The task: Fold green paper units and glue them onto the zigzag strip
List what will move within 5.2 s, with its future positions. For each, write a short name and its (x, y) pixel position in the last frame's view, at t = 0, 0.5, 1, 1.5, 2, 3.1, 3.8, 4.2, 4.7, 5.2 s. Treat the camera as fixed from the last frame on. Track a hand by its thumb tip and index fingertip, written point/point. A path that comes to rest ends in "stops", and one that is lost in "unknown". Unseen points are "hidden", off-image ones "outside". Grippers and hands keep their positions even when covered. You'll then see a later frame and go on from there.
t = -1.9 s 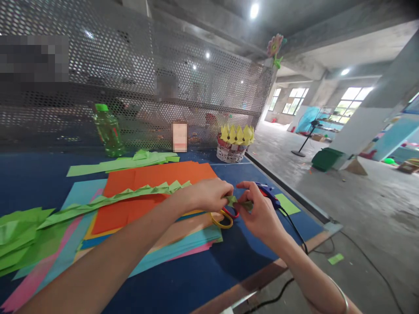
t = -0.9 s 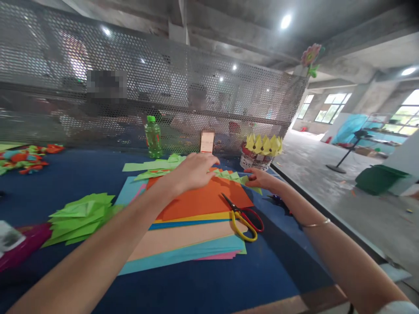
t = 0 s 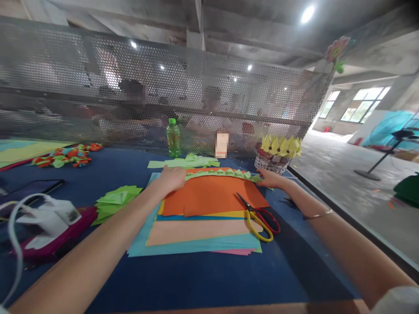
folded green paper unit: (116, 197) (127, 197) (137, 196) (132, 195) (117, 195) (210, 225) (211, 221) (213, 225) (211, 224) (212, 214)
left hand: (187, 182)/(186, 176) (143, 186)/(141, 178) (138, 205)/(137, 197) (133, 206)/(132, 199) (123, 189)/(121, 182) (216, 208)/(206, 214) (215, 203)/(211, 212) (214, 208)/(208, 212) (211, 204)/(206, 211) (210, 205)/(207, 205)
right hand: (254, 179)/(254, 174) (255, 214)/(250, 205) (262, 241)/(253, 224) (263, 251)/(253, 231) (265, 254)/(256, 233) (217, 224)/(218, 205) (222, 228)/(219, 210) (221, 231)/(219, 216) (223, 228)/(219, 214) (225, 215)/(223, 207)

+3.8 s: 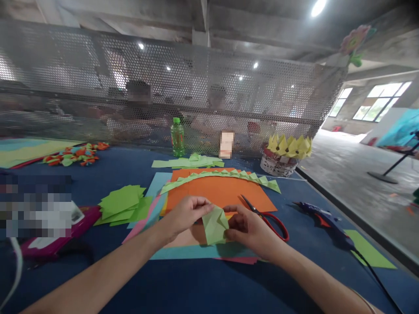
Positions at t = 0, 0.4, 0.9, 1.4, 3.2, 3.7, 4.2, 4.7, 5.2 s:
folded green paper unit: (215, 225) (215, 228) (215, 226) (217, 216) (126, 203) stops
blue paper square: hidden hidden hidden hidden (413, 280) (396, 255) (383, 235) (255, 247) (260, 243)
left hand: (219, 207)/(214, 215) (218, 211)/(211, 216) (215, 208)/(209, 214) (213, 208)/(210, 208) (204, 215)/(204, 211) (195, 216)/(191, 215) (182, 224)/(184, 224) (182, 184)/(181, 179) (186, 178)/(186, 173)
right hand: (226, 234)/(223, 214) (225, 237)/(223, 220) (227, 234)/(223, 217) (230, 219)/(227, 210) (342, 257)/(336, 251) unknown

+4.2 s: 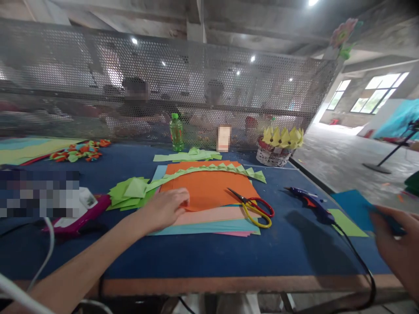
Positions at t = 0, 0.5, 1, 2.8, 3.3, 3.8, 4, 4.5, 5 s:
green zigzag paper strip: (208, 168) (215, 169) (217, 166) (218, 159) stops
blue paper square: (357, 209) (247, 221) (253, 220) (260, 222) (263, 227) (258, 228) (258, 228) (273, 220) (271, 218)
large orange paper sheet: (209, 189) (209, 189) (209, 189) hidden (212, 183) (214, 180) (215, 179) (209, 197) (206, 209)
left hand: (184, 207)/(186, 208) (182, 175)/(182, 170) (186, 170)/(186, 165) unknown
right hand: (375, 217)/(376, 208) (256, 213)/(255, 216) (261, 215)/(257, 220) (269, 219)/(272, 221) (272, 224)/(274, 225) (267, 223)/(270, 226) (268, 224)/(270, 226) (286, 219)/(286, 211) (285, 224)/(280, 219)

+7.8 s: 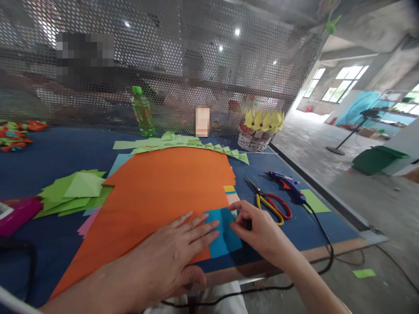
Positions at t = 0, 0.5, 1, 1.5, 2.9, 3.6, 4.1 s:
left hand: (208, 278)/(222, 235) (208, 274)/(223, 235) (210, 283)/(227, 243) (210, 288)/(226, 243) stops
right hand: (234, 223)/(230, 214) (237, 225)/(229, 213) (237, 225)/(228, 216) (246, 211)/(239, 202) (222, 218)/(227, 220) stops

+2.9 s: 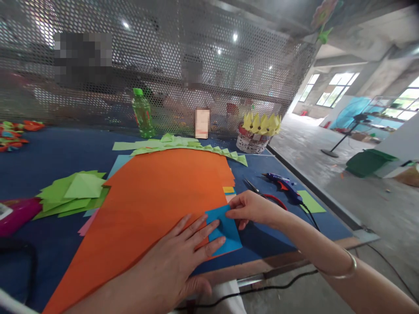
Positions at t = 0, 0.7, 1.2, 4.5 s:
blue paper square: (223, 230) (223, 232) (222, 231) outside
large orange paper sheet: (157, 212) (156, 214) (156, 213) (186, 246)
left hand: (210, 285)/(225, 244) (212, 287)/(225, 244) (212, 286)/(225, 244) (205, 311)/(194, 290)
right hand: (223, 218)/(228, 220) (222, 218)/(227, 218) (221, 216)/(227, 218) (227, 310)/outside

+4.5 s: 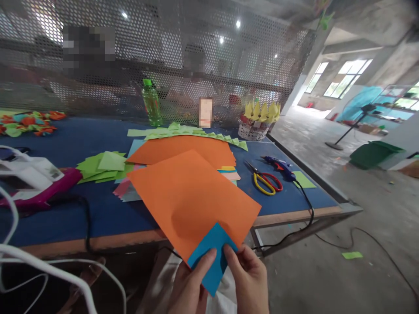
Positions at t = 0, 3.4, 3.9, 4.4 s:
blue paper square: (213, 257) (209, 263) (226, 260) (243, 257)
large orange paper sheet: (195, 207) (198, 209) (201, 213) (204, 218)
red and yellow scissors: (264, 179) hidden hidden (278, 244)

